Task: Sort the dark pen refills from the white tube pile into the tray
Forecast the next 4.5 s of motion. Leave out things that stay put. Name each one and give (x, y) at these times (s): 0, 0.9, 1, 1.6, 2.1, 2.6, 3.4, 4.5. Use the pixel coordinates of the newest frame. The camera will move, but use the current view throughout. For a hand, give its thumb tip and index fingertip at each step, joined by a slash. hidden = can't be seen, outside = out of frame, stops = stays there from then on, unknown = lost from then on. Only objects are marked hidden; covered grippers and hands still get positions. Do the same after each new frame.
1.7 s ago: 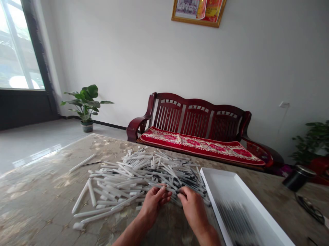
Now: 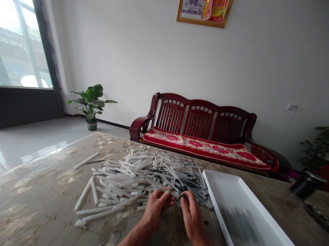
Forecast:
translucent pen with dark tip: (173, 194) (174, 196) (174, 196) (174, 196) (175, 196) (171, 216) (171, 193) (174, 193)
left hand: (171, 191)/(169, 191) (172, 192)/(170, 193) (172, 192)/(170, 193) (173, 193)/(170, 194) (173, 192)/(175, 202) (176, 204)/(176, 213) (168, 186)/(165, 186) (168, 190)/(166, 189)
right hand: (183, 196)/(180, 198) (182, 196)/(181, 205) (182, 195)/(180, 206) (181, 197)/(179, 205) (186, 193)/(185, 206) (183, 194)/(179, 200) (183, 194)/(176, 194) (182, 196)/(179, 194)

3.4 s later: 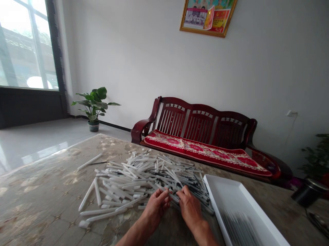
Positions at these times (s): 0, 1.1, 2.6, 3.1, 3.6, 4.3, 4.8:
translucent pen with dark tip: (173, 196) (176, 196) (254, 213) (251, 227) hidden hidden hidden
left hand: (170, 189)/(167, 189) (170, 193)/(168, 192) (173, 194)/(169, 188) (172, 193)/(167, 188) (176, 205)/(177, 205) (166, 193)/(167, 202) (170, 191)/(171, 194)
right hand: (184, 198)/(177, 198) (184, 199)/(180, 198) (254, 201)/(253, 203) (253, 225)/(253, 221) unknown

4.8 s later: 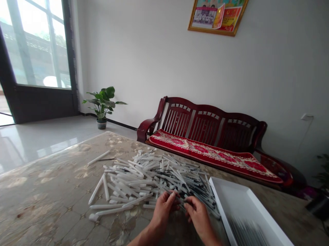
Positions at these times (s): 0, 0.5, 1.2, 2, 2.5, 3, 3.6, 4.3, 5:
translucent pen with black end: (179, 198) (181, 199) (181, 198) (182, 198) (183, 207) (183, 207) (182, 207) (182, 199) (182, 198)
left hand: (177, 192)/(177, 195) (179, 195)/(178, 197) (179, 195)/(177, 196) (178, 194)/(177, 195) (166, 185)/(166, 188) (169, 187)/(167, 189) (165, 185)/(165, 190) (173, 188)/(174, 189) (172, 188)/(173, 191)
right hand: (183, 201)/(183, 204) (185, 202)/(186, 207) (188, 199)/(184, 204) (189, 202)/(187, 205) (203, 203)/(201, 207) (202, 205)/(199, 204) (193, 213)/(191, 212) (192, 204)/(189, 213) (192, 202)/(189, 209)

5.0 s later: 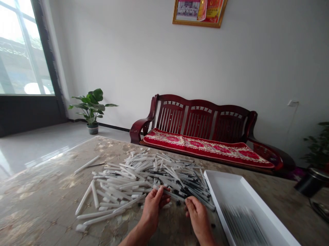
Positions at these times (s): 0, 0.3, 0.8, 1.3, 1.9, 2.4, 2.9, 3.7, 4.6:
translucent pen with black end: (174, 195) (173, 195) (173, 194) (174, 194) (171, 193) (156, 185) (169, 195) (162, 190) (169, 209)
left hand: (165, 186)/(166, 189) (164, 187)/(166, 189) (165, 186)/(165, 189) (164, 186)/(165, 188) (163, 186)/(163, 189) (155, 180)/(155, 183) (161, 184)/(165, 188) (160, 183)/(162, 187) (174, 195)/(171, 205)
right hand: (186, 198)/(183, 205) (186, 196)/(183, 204) (185, 198)/(183, 202) (186, 195)/(182, 198) (187, 196)/(185, 195) (199, 193)/(198, 193) (182, 197)/(180, 206) (183, 203)/(179, 202) (203, 198)/(196, 190)

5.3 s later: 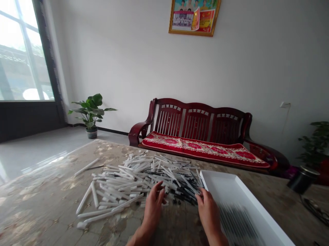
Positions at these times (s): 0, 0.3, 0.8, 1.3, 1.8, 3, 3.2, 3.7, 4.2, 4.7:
translucent pen with dark refill: (191, 187) (176, 194) (172, 191) (171, 191) (172, 190) (171, 189) (172, 189) (170, 188) (149, 180) hidden
left hand: (166, 187)/(162, 181) (174, 191)/(174, 188) (168, 186)/(169, 188) (168, 186)/(169, 187) (167, 185)/(168, 187) (168, 186)/(167, 187) (168, 186)/(168, 187) (166, 184)/(165, 186) (152, 177)/(151, 177) (143, 176)/(135, 169)
right hand: (198, 193)/(197, 190) (184, 196)/(183, 196) (182, 193)/(181, 203) (180, 192)/(180, 200) (180, 191)/(180, 198) (178, 190)/(177, 193) (181, 188)/(177, 194) (179, 190)/(178, 193) (192, 187)/(191, 190) (186, 191)/(186, 186)

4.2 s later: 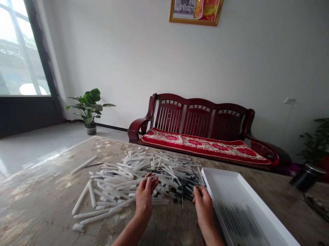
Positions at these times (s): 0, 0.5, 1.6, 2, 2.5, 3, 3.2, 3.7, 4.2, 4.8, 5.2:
translucent pen with dark refill: hidden hidden (187, 183) (172, 191) (172, 191) (172, 190) (172, 190) (171, 190) (170, 190) (160, 187) (161, 188)
left hand: (152, 176)/(151, 176) (142, 175)/(134, 167) (172, 196)/(175, 197) (168, 186)/(168, 187) (167, 185)/(166, 189) (167, 185)/(166, 188) (167, 186)/(166, 188) (168, 186)/(167, 189) (166, 185)/(165, 189) (163, 182)/(161, 187) (163, 183)/(161, 186)
right hand: (193, 186)/(193, 189) (188, 189)/(187, 184) (192, 193)/(189, 191) (182, 193)/(179, 201) (181, 195)/(180, 195) (184, 192)/(182, 193) (183, 193)/(181, 198) (181, 193)/(180, 192) (180, 194)/(179, 193) (187, 191)/(184, 192) (185, 191)/(184, 194)

